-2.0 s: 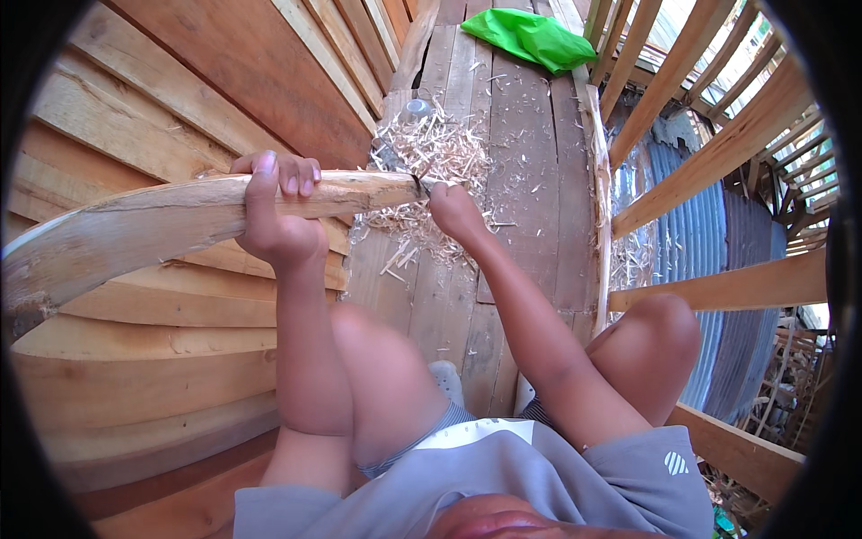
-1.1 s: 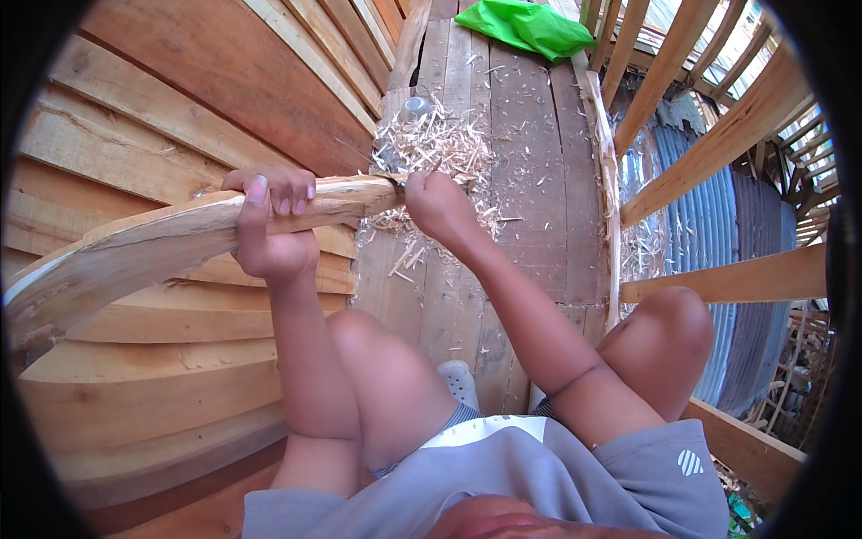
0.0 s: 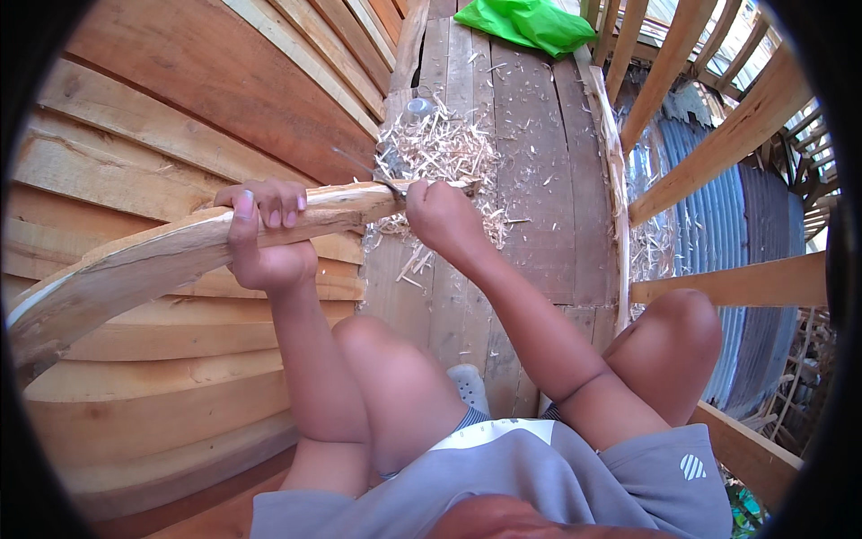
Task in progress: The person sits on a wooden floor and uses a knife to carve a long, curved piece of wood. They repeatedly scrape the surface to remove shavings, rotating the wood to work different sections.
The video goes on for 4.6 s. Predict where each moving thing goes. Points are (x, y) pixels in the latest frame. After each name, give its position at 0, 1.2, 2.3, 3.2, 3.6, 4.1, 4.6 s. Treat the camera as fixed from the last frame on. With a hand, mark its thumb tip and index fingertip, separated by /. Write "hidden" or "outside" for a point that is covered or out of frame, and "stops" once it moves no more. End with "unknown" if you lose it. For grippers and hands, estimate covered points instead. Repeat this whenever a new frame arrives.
long curved piece of wood: (209, 240) (183, 261) (182, 262) (272, 250) (288, 210) (364, 124) (276, 187)
metal carving knife: (381, 179) (410, 192) (502, 276) (495, 277) (482, 249) (459, 208) (421, 148)
left hand: (243, 203)/(253, 214) (248, 211)/(249, 214) (225, 209)/(235, 212) (96, 308)/(114, 308) (71, 375)/(79, 357) (150, 148)/(181, 143) (255, 180)/(265, 180)
right hand: (431, 189)/(433, 208) (438, 194)/(440, 214) (505, 264)/(503, 260) (523, 261)/(528, 253) (505, 239)/(512, 233) (532, 183)/(538, 188) (448, 171)/(442, 189)

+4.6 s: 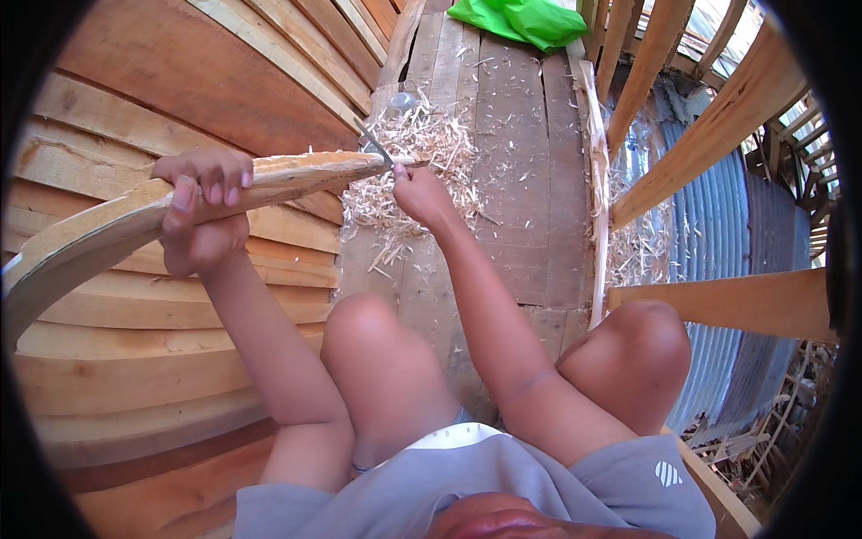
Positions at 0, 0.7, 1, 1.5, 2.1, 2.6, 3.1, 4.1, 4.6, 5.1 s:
long curved piece of wood: (195, 197) (181, 155) (174, 179) (171, 187) (151, 216) (156, 212) (157, 213) (161, 203) (153, 187) (156, 174)
metal carving knife: (379, 147) (361, 141) (307, 145) (344, 149) (315, 157) (308, 155) (319, 155) (334, 149) (350, 145) (341, 125)
left hand: (179, 194)/(189, 192) (237, 153)/(235, 154) (221, 171)/(220, 171) (220, 180)/(221, 180) (166, 159)/(156, 168) (180, 170)/(173, 178) (181, 170)/(178, 180) (197, 156)/(188, 171) (220, 141)/(209, 166) (201, 131)/(196, 143)
right hand: (402, 169)/(401, 186) (386, 143)/(387, 170) (357, 150)/(362, 180) (370, 150)/(372, 176) (356, 157)/(365, 189) (348, 155)/(358, 187) (358, 153)/(371, 180) (369, 150)/(379, 176) (386, 150)/(392, 175) (368, 131)/(381, 173)

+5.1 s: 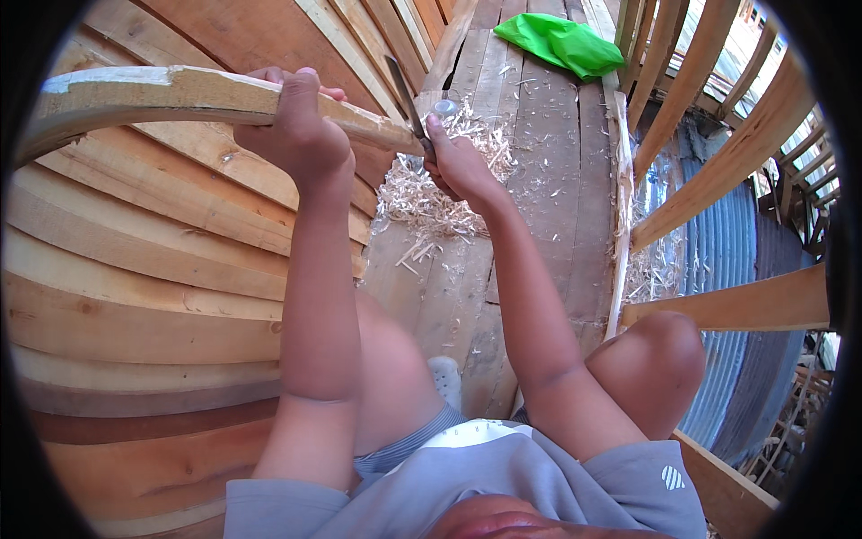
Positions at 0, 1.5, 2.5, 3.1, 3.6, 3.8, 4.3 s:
long curved piece of wood: (245, 100) (280, 143) (286, 132) (280, 138) (282, 145) stops
metal carving knife: (411, 110) (412, 150) (447, 151) (440, 145) (413, 139) (413, 146) (436, 145)
left hand: (306, 71)/(295, 82) (240, 145)/(233, 126) (255, 114)/(239, 117) (234, 126)/(221, 128) (280, 125)/(268, 134) stops
right hand: (437, 121)/(440, 163) (428, 157)/(425, 184) (452, 162)/(451, 186) (437, 159)/(431, 179) (430, 159)/(426, 181) (430, 161)/(428, 185) (436, 152)/(434, 177)

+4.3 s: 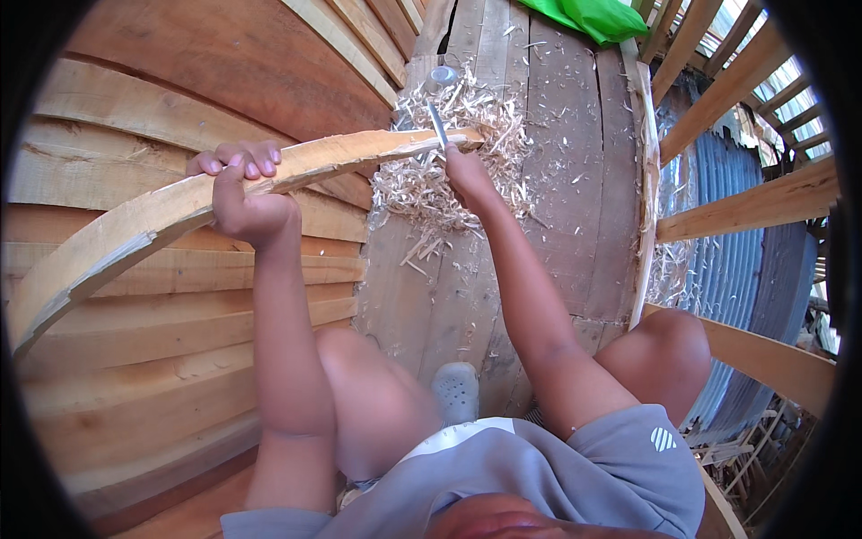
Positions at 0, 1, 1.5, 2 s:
long curved piece of wood: (242, 183) (239, 181) (231, 188) (218, 188)
metal carving knife: (440, 132) (407, 123) (431, 136) (448, 136)
right hand: (441, 140)/(440, 171) (433, 154)/(426, 171) (442, 159)/(433, 173) (439, 159)/(433, 169)

